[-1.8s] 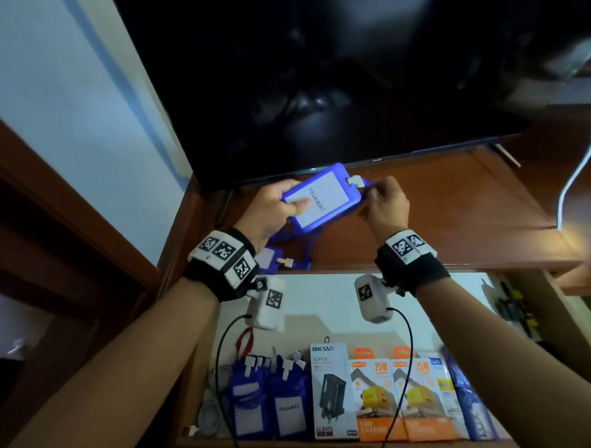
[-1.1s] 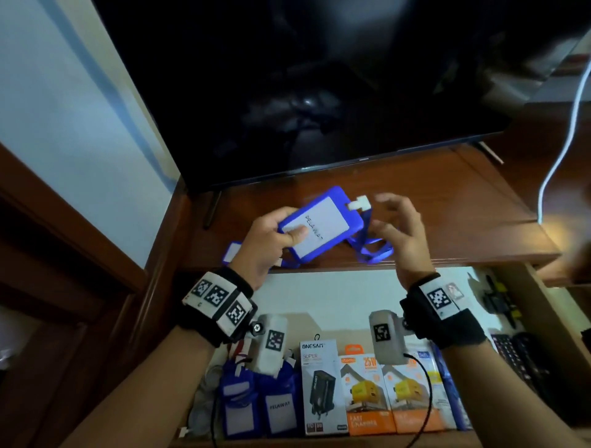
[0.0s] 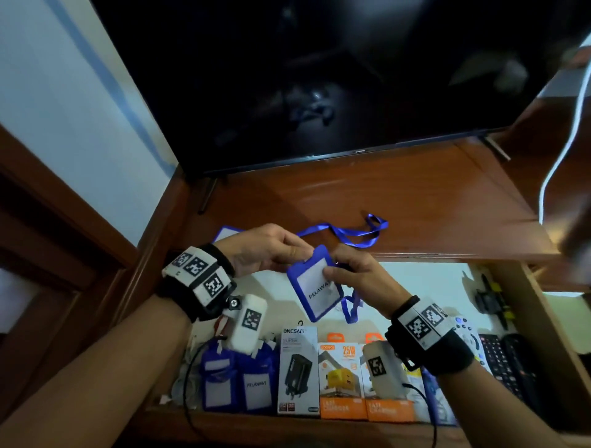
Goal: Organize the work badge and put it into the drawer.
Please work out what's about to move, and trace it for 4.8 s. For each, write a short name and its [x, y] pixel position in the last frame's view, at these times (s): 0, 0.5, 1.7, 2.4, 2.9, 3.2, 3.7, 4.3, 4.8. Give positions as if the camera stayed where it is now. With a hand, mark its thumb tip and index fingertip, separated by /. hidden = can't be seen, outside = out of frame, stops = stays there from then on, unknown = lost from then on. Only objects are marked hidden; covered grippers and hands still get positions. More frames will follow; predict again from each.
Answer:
blue work badge with lanyard: [317, 285] [346, 309] [370, 301] [330, 295] [304, 314] [254, 295] [201, 370] [208, 382] [215, 385]
blue work badge with lanyard: [228, 236] [228, 236] [228, 236] [228, 236] [228, 236] [228, 236] [229, 240] [241, 247] [268, 293]
left hand: [315, 259]/[317, 258] [328, 295]/[312, 293] [327, 285]/[336, 279] [298, 285]/[293, 276] [273, 303]/[282, 294] [229, 293]/[235, 284] [215, 343]/[213, 338] [224, 359]/[217, 348] [242, 277]/[256, 306]
right hand: [322, 269]/[328, 274] [335, 286]/[339, 293] [355, 270]/[369, 277] [327, 312]/[332, 323] [281, 296]/[296, 306] [247, 320]/[256, 319] [237, 259]/[241, 232] [257, 260]/[250, 244] [282, 300]/[270, 292]

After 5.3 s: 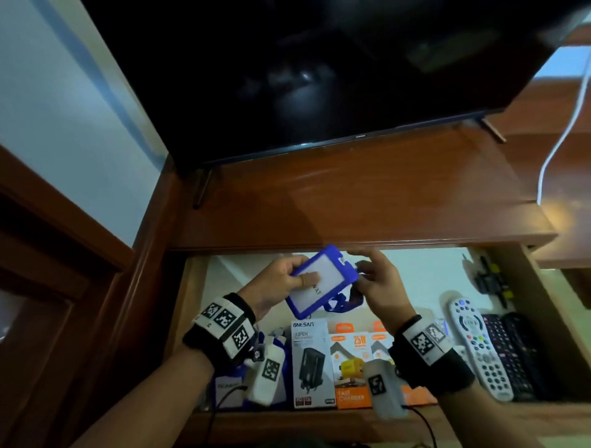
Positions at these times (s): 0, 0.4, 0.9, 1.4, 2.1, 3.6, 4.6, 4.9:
blue work badge with lanyard: [319, 282] [335, 251] [326, 301] [325, 304] [288, 223] [325, 308] [269, 378] [272, 385]
left hand: [320, 275]/[321, 271] [335, 247]/[334, 237] [316, 285]/[323, 277] [313, 293]/[312, 290] [273, 235]/[273, 230] [296, 300]/[308, 291] [261, 355]/[251, 364] [270, 362]/[264, 355]
right hand: [351, 276]/[347, 257] [336, 254]/[332, 247] [327, 296]/[336, 299] [325, 296]/[330, 299] [323, 283]/[320, 298] [323, 290]/[328, 302] [372, 366]/[389, 380] [387, 390]/[404, 402]

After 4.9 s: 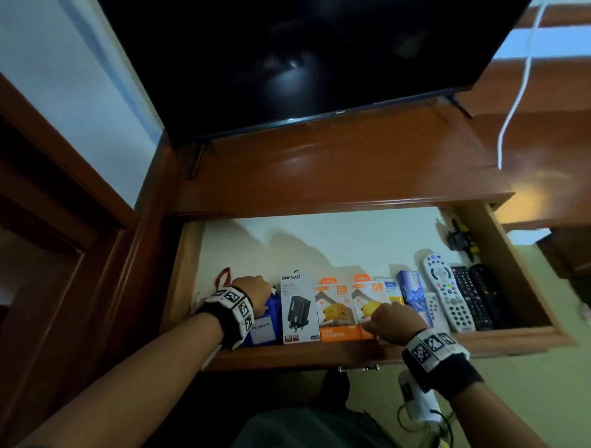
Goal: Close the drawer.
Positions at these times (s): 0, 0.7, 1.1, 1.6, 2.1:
wide wooden drawer: [346, 282] [334, 290] [336, 288] [336, 255] [331, 231]
left hand: [262, 305]/[256, 301] [318, 372]/[319, 338] [313, 371]/[311, 345] [313, 309]/[312, 293] [304, 242]/[298, 186]
right hand: [363, 321]/[378, 331] [367, 356]/[374, 341] [372, 357]/[368, 341] [363, 297]/[362, 290] [350, 239]/[363, 189]

